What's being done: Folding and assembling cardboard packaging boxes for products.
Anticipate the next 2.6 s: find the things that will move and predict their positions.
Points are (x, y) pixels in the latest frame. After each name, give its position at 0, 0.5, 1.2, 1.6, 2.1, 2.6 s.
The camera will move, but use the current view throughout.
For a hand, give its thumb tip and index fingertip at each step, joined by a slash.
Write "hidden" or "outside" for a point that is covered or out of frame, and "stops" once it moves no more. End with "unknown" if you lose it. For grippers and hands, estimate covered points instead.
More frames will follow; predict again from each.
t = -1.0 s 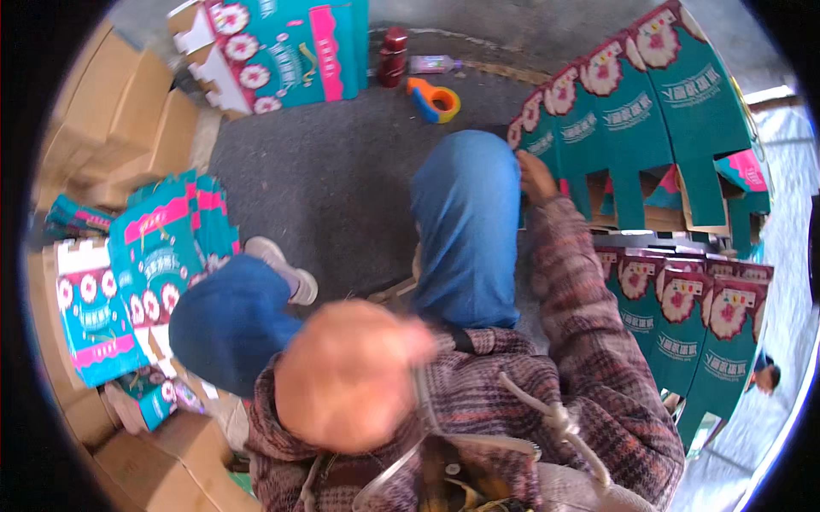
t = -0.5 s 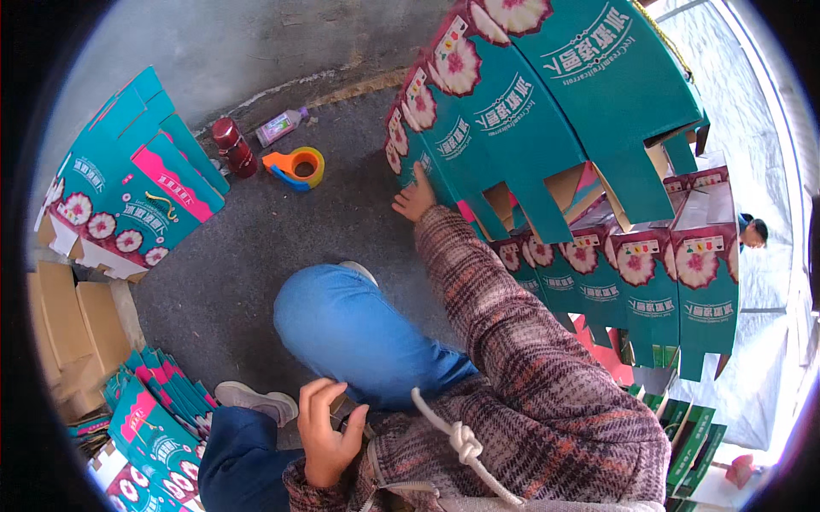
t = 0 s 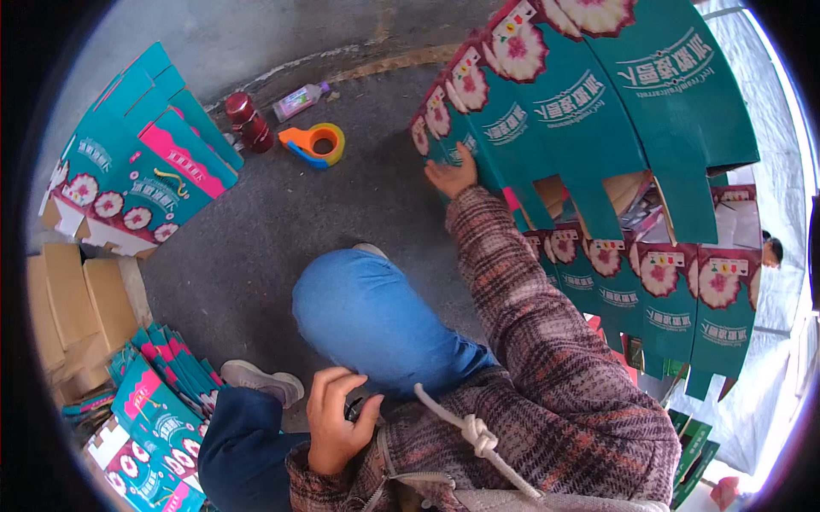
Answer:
flat teal printed cardboard box: (160, 429) (160, 429) (160, 429) (187, 443) (174, 488) (143, 466)
stack of assembled teal boxes: (570, 122) (436, 155) (406, 447) stops
left hand: (376, 394)/(358, 374) (384, 399)/(365, 375) (228, 428)/(227, 420) (218, 434)/(218, 415) (203, 492)/(198, 483) outside/(156, 503)
right hand: (460, 138)/(438, 158) (485, 127)/(460, 145) (461, 135)/(454, 143) (436, 85)/(409, 79) (301, 161)/(287, 140) (204, 311)/(117, 254)

